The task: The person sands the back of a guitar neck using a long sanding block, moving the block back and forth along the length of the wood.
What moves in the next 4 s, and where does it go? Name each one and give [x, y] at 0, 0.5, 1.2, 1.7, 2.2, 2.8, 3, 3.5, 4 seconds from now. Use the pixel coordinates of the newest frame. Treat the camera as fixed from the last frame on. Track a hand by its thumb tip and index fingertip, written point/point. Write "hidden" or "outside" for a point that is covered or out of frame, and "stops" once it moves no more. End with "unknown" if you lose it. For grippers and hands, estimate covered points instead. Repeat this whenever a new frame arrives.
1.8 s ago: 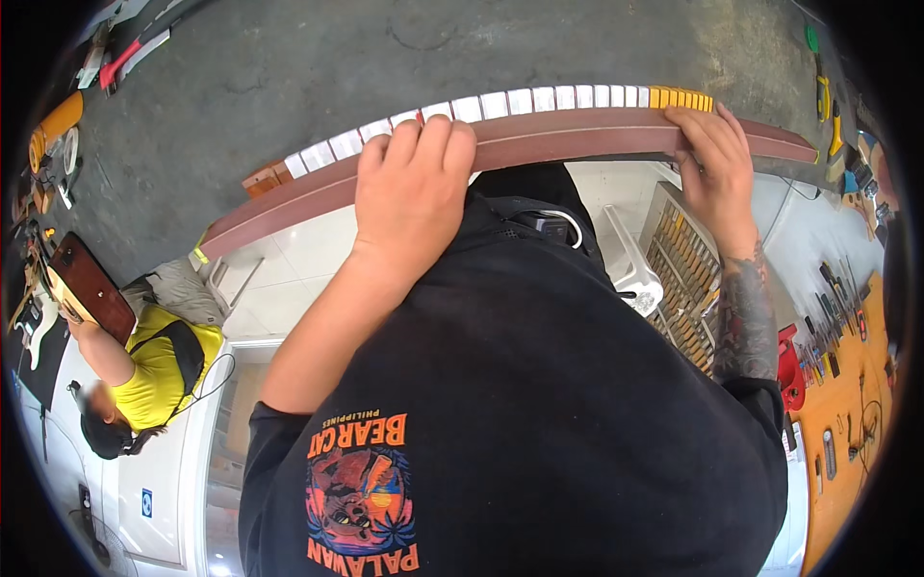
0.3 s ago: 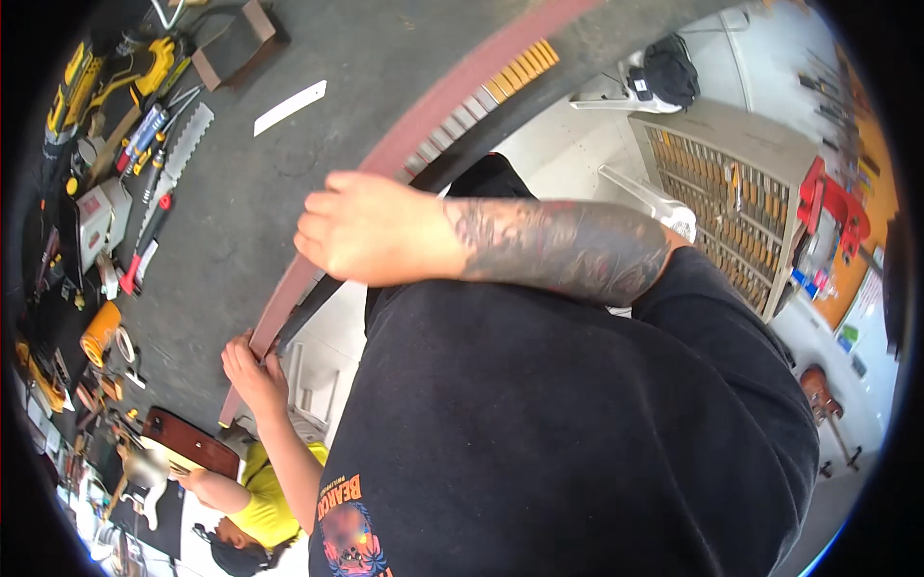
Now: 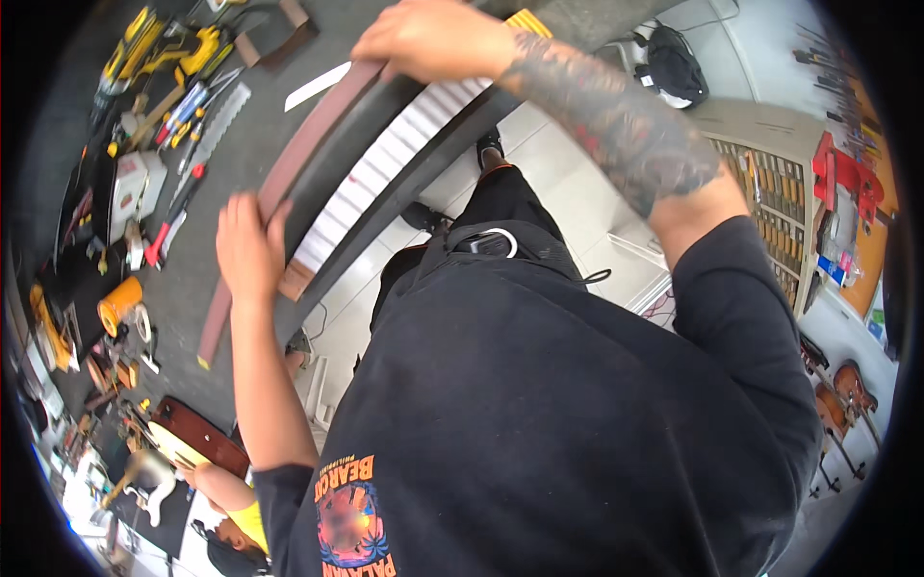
long reddish-brown sanding beam: [344, 98] [326, 119] hidden hidden hidden hidden hidden hidden hidden
left hand: [285, 203]/[260, 201] [288, 175]/[253, 160] [229, 312]/[199, 334] [222, 311]/[194, 330] stops
right hand: [389, 74]/[361, 55] [410, 48]/[378, 24] outside outside stops

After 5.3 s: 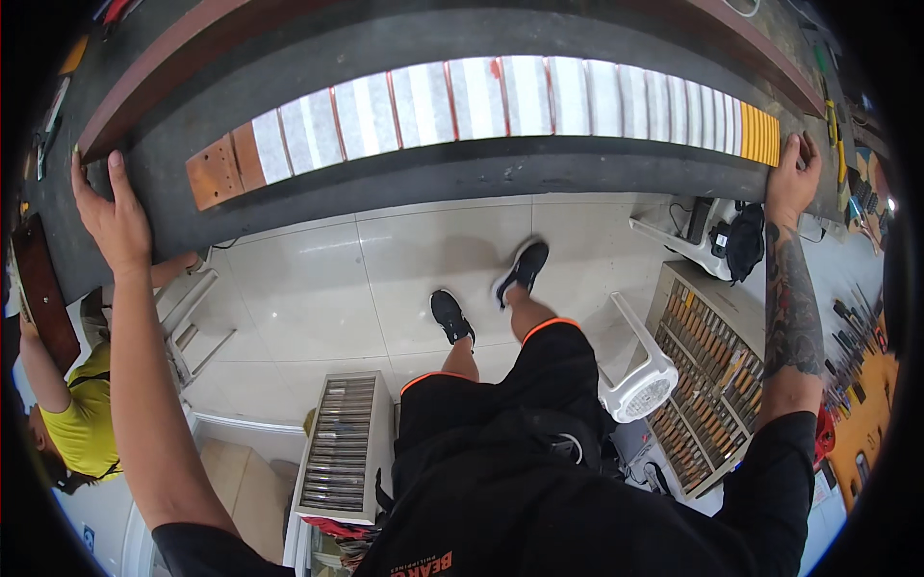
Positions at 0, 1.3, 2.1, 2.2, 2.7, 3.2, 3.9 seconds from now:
long reddish-brown sanding beam: hidden outside [576, 99] [577, 102] [647, 115] [532, 152] [642, 159]
left hand: [115, 150]/[76, 154] [170, 110]/[143, 83] [238, 196]/[200, 149] [260, 193]/[220, 134] [408, 153]/[369, 95] [240, 244]/[226, 182] [367, 232]/[382, 148]
right hand: [793, 134]/[805, 135] [757, 78]/[763, 42] [748, 160]/[758, 120] [734, 153]/[750, 106] [755, 163]/[766, 129] [703, 180]/[708, 136] [773, 189]/[769, 151]

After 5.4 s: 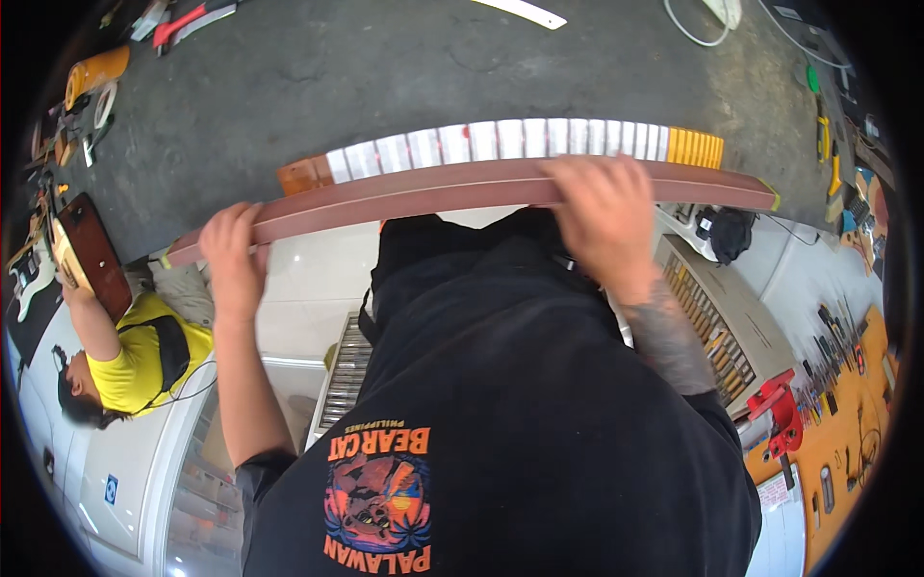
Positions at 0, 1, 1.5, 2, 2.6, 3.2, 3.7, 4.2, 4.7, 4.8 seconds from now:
long reddish-brown sanding beam: [440, 189] [440, 185] [437, 178] [424, 175] [443, 157] [508, 140] [474, 158] [460, 176] [434, 186] [512, 181]
left hand: [270, 239]/[267, 201] [259, 238]/[253, 203] [267, 233]/[258, 197] [251, 232]/[240, 196] [256, 221]/[248, 182] [319, 191]/[314, 149] [288, 211]/[281, 171] [281, 226]/[274, 191] [266, 235]/[257, 200] [343, 222]/[340, 185]
right hand: [581, 195]/[563, 165] [566, 191]/[545, 166] [571, 190]/[551, 154] [542, 178]/[519, 150] [567, 163]/[546, 125] [653, 158]/[638, 123] [614, 167]/[600, 136] [600, 182]/[578, 153] [566, 192]/[542, 163] [666, 193]/[647, 162]

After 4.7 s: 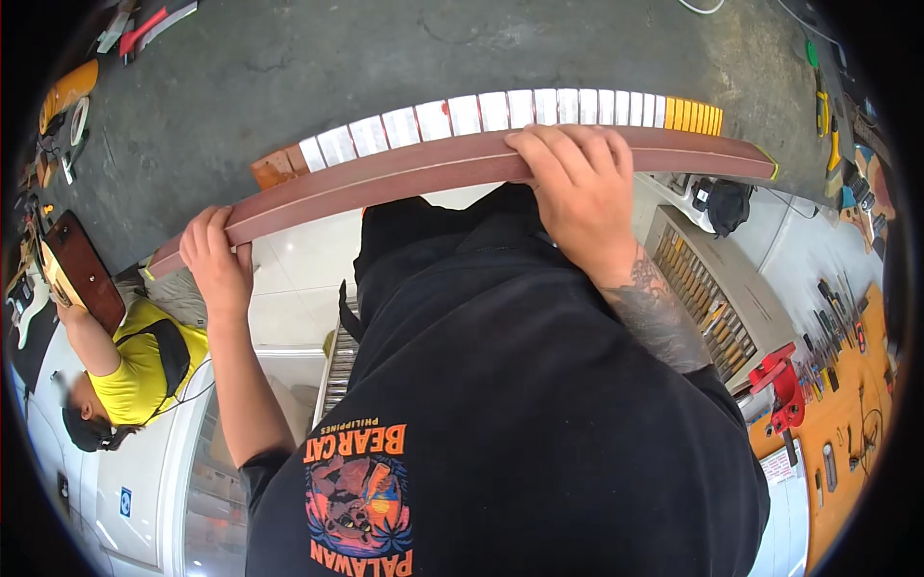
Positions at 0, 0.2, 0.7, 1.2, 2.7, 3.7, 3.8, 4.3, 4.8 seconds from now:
long reddish-brown sanding beam: [419, 167] [502, 158] [477, 160] [459, 163] [435, 158] [414, 150] [424, 146] [440, 115] [408, 131]
left hand: [249, 231]/[236, 198] [326, 211]/[320, 174] [303, 218]/[299, 176] [275, 225]/[272, 187] [245, 229]/[237, 192] [241, 223]/[230, 193] [244, 222]/[236, 187] [248, 197]/[237, 165] [241, 201]/[224, 174]
right hand: [560, 167]/[534, 137] [666, 166]/[645, 134] [645, 163]/[623, 135] [616, 165]/[594, 137] [567, 165]/[543, 132] [549, 146]/[527, 116] [564, 145]/[543, 115] [581, 120]/[564, 83] [563, 126]/[546, 92]

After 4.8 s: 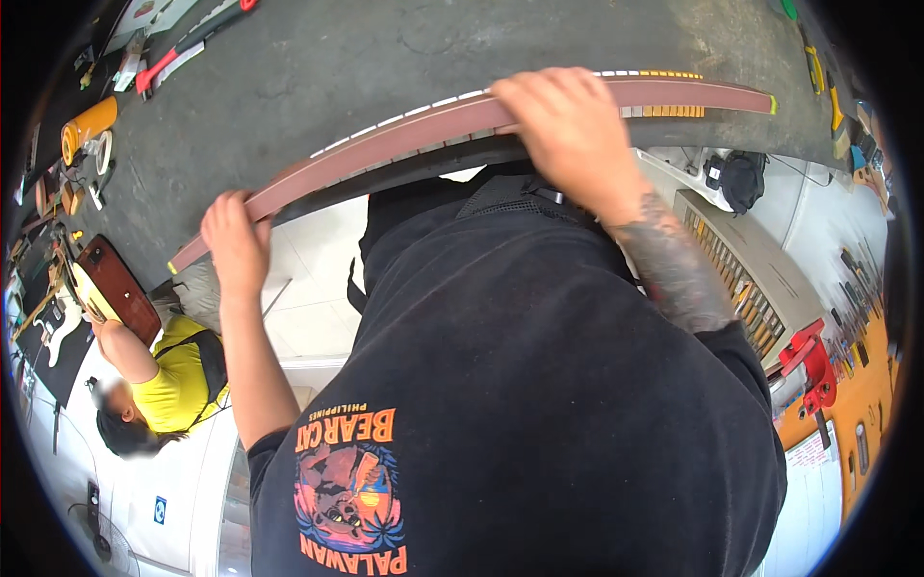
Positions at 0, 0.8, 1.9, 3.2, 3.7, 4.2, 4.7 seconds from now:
long reddish-brown sanding beam: [401, 138] [529, 132] [500, 147] [489, 142] [480, 139] [449, 140] [467, 119]
left hand: [265, 214]/[248, 192] [388, 187]/[382, 152] [338, 211]/[333, 179] [336, 203]/[333, 182] [323, 208]/[317, 183] [297, 217]/[291, 187] [310, 200]/[302, 168]
right hand: [540, 115]/[515, 87] [677, 127]/[666, 101] [640, 143]/[618, 114] [645, 131]/[619, 106] [621, 126]/[601, 102] [588, 119]/[566, 93] [612, 107]/[586, 77]

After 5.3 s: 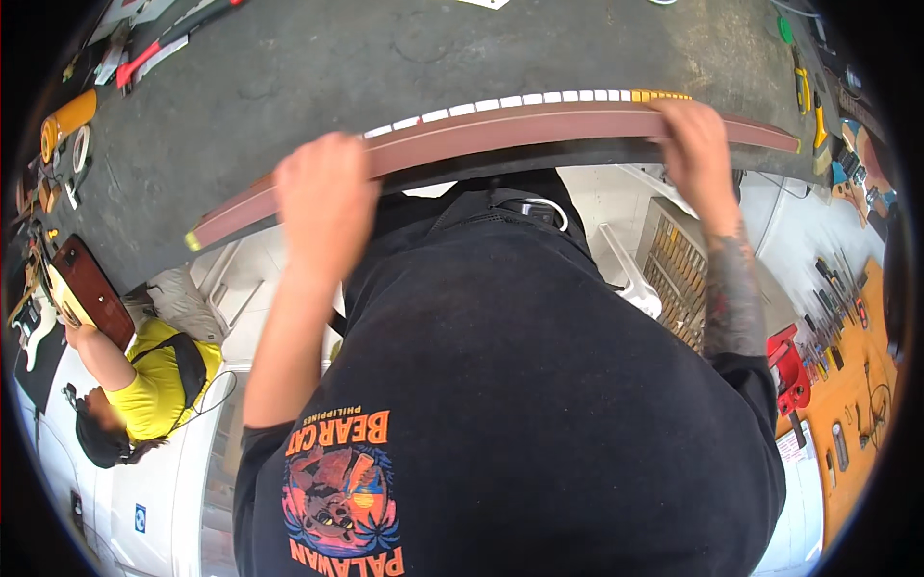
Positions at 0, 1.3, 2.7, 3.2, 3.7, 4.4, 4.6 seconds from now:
long reddish-brown sanding beam: [520, 125] [417, 173] [545, 144] [541, 140] [533, 138] [413, 141] [464, 131]
left hand: [361, 183]/[356, 145] [262, 239]/[251, 206] [396, 192]/[395, 167] [405, 174]/[407, 164] [394, 186]/[392, 158] [250, 215]/[242, 186] [315, 193]/[307, 164]
right hand: [664, 132]/[654, 104] [537, 169]/[512, 141] [689, 150]/[678, 122] [686, 152]/[673, 122] [679, 142]/[666, 114] [519, 138]/[495, 108] [617, 124]/[593, 95]

